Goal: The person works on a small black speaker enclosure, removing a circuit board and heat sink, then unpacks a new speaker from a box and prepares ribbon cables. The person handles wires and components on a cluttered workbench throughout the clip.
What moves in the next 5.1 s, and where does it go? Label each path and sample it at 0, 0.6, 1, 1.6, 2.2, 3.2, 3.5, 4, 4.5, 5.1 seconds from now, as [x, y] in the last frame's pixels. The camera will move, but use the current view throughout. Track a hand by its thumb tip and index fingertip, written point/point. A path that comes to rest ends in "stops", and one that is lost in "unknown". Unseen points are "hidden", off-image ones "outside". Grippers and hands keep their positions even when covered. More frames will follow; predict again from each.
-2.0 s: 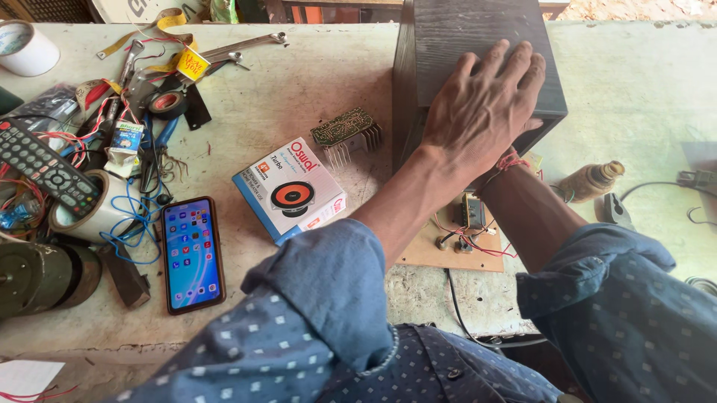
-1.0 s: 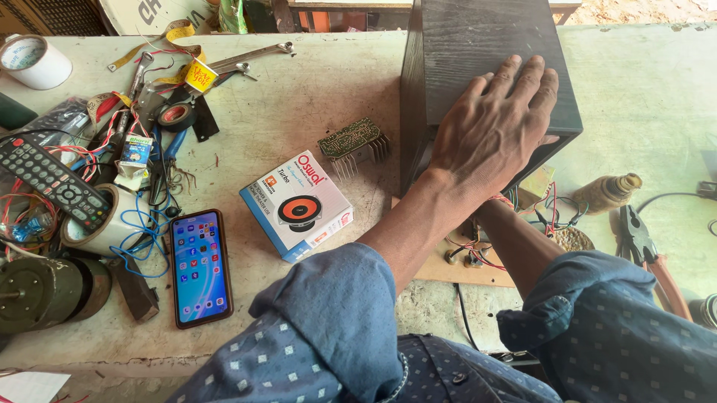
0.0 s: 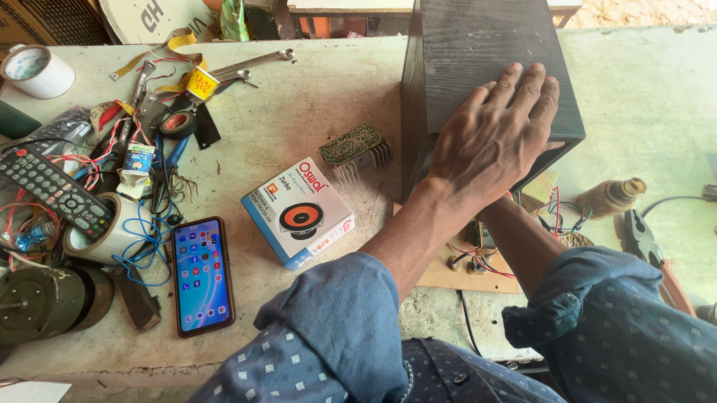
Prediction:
left hand: [547, 127]/[547, 79] [457, 205]/[460, 183] [456, 146]/[449, 148] [451, 146]/[459, 151] [463, 153]/[462, 154] [447, 160]/[444, 158] [451, 164]/[448, 161] [450, 153]/[442, 155] [464, 148]/[450, 141] [462, 152]/[451, 143]
right hand: [432, 152]/[439, 144] [465, 165]/[466, 162] [469, 172]/[461, 168] [459, 168]/[465, 182] [474, 218]/[475, 227] [453, 174]/[451, 167] [446, 162]/[434, 165] [455, 160]/[444, 164] [463, 165]/[452, 169] [459, 183]/[452, 189]

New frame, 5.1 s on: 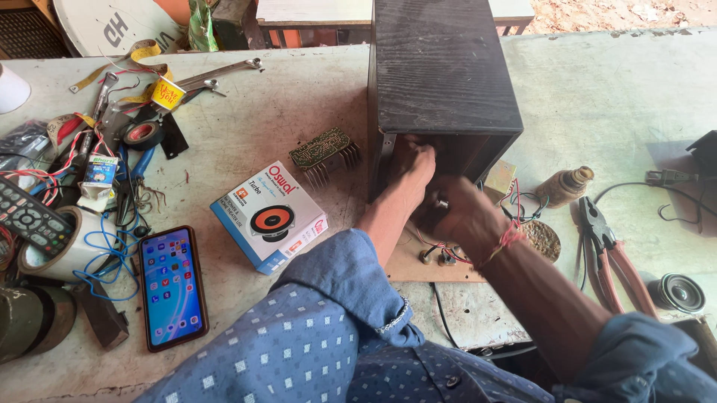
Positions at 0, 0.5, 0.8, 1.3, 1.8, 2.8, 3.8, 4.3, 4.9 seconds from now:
white and blue Oswal speaker box: [269, 216] [269, 216] [269, 216] [269, 216] [269, 216] [347, 224] [351, 233] [332, 233] [348, 235]
left hand: [433, 147]/[423, 139] [428, 146]/[416, 137] [428, 153]/[422, 152] [415, 167]/[419, 168] [401, 198]/[403, 196] [362, 268]/[298, 187] [366, 267]/[296, 202] [362, 266]/[280, 211] [366, 266]/[299, 203]
right hand: [431, 176]/[425, 182] [438, 164]/[439, 173] [435, 162]/[429, 169] [437, 173]/[435, 178] [423, 160]/[410, 171] [320, 222]/[351, 182] [312, 223]/[361, 189] [298, 231]/[344, 190] [313, 227]/[356, 185]

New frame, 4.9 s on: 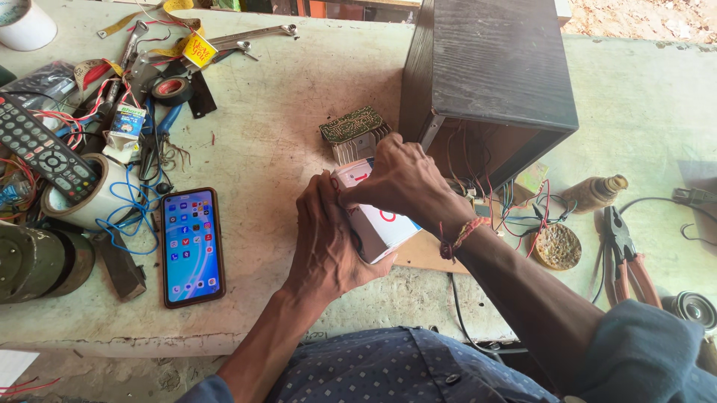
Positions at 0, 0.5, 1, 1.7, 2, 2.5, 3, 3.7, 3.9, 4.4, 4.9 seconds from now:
white and blue Oswal speaker box: [375, 215] [362, 222] [357, 218] [357, 219] [349, 215] [318, 208] [321, 208] [337, 223] [340, 223] [343, 224] [327, 212]
left hand: [396, 247]/[336, 175] [387, 251]/[328, 188] [392, 259]/[312, 188] [392, 264]/[331, 200] [385, 249]/[325, 196] [363, 257]/[337, 212] [372, 256]/[335, 207] [338, 161]/[344, 156] [336, 187]/[340, 163] [331, 157]/[348, 150] [304, 190]/[334, 142]
right hand: [346, 202]/[391, 165] [334, 216]/[375, 176] [334, 222]/[376, 187] [354, 243]/[395, 195] [338, 222]/[353, 181] [317, 211]/[329, 227] [343, 229]/[329, 199] [352, 248]/[358, 219] [365, 249]/[366, 222] [357, 234]/[373, 213] [358, 199]/[362, 196]

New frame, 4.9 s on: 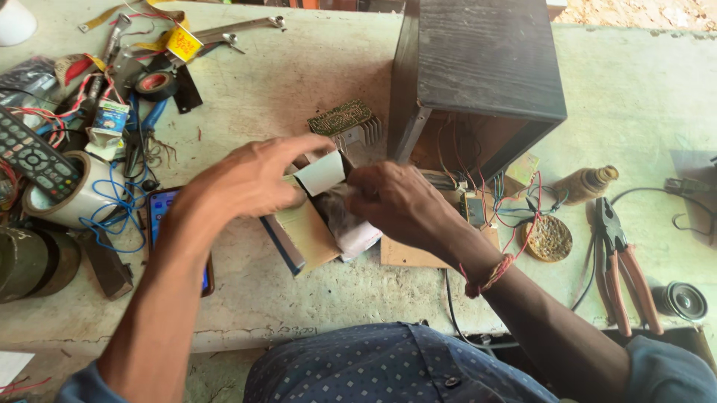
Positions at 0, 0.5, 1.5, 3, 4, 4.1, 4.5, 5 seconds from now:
white and blue Oswal speaker box: [317, 213] [323, 182] [237, 143] [253, 136] stops
black Oswal speaker driver: [342, 213] [371, 179] [419, 226] [399, 215] [422, 257] [419, 256] [444, 239] [450, 226]
clear plastic bag: [345, 210] [370, 162] [442, 203] [446, 180] [429, 241] [426, 240] [341, 197] [302, 176]
left hand: [296, 190]/[326, 141] [217, 173]/[299, 172] [207, 175]/[224, 196] [353, 176]/[384, 187] [378, 225]/[386, 221] [371, 218]/[378, 212] [281, 179]/[288, 174] [253, 206]/[232, 168]
right hand: [349, 199]/[354, 196] [389, 135]/[364, 146] [506, 128]/[495, 143] [512, 170]/[515, 161] [448, 233]/[421, 234] [451, 228]/[417, 238] [490, 213]/[445, 217] [461, 247]/[458, 209]

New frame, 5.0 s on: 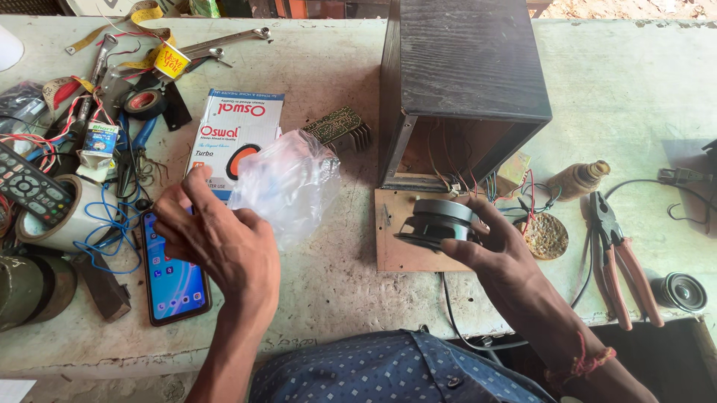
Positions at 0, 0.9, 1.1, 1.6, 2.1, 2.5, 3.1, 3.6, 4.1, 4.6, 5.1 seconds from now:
black Oswal speaker driver: [439, 226] [409, 219] [406, 214] [406, 215] [387, 218] [397, 215] [380, 213] [375, 218] [375, 224] [363, 234] [340, 248]
clear plastic bag: [286, 185] [302, 207] stops
left hand: [241, 216]/[218, 179] [424, 239]/[398, 174] [411, 232]/[395, 175] [404, 237]/[400, 180] [391, 242]/[368, 186] [403, 233]/[376, 184] [380, 231]/[358, 183] [375, 239]/[360, 182] [367, 241]/[362, 184] [367, 242]/[351, 187] [124, 342]/[142, 343]
right hand: [450, 247]/[447, 208] [398, 267]/[441, 176] [394, 268]/[437, 171] [432, 246]/[446, 212] [449, 217]/[447, 209] [444, 228]/[438, 217] [406, 232]/[406, 221] [399, 241]/[410, 224] [400, 243]/[409, 228] [384, 253]/[389, 198] [360, 260]/[359, 198]

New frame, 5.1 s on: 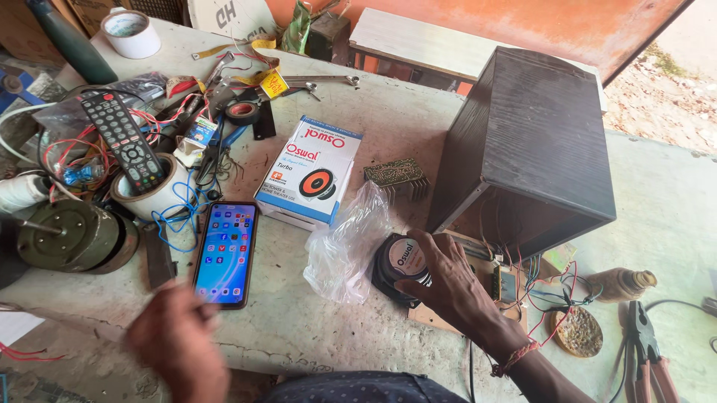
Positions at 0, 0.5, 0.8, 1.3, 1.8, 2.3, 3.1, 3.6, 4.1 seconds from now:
black Oswal speaker driver: [403, 265] [400, 245] [433, 215] [408, 205] stops
bundle of rainbow ribbon cable: hidden hidden hidden hidden hidden [172, 273] [37, 320] [238, 132] [358, 155]
left hand: [179, 297]/[191, 303] [138, 301]/[142, 302] [146, 249]/[149, 250] [146, 238]/[151, 239] [138, 236]/[145, 236] [137, 229]/[146, 226] [126, 250]/[135, 248] [219, 163]/[217, 164] [306, 71]/[294, 69]
right hand: [399, 288]/[413, 232] [398, 268]/[417, 217] [425, 229]/[458, 186] [409, 204]/[445, 165] [406, 208]/[437, 175] [409, 210]/[437, 182] [369, 220]/[379, 194] [269, 144]/[279, 61] [398, 187]/[402, 177]

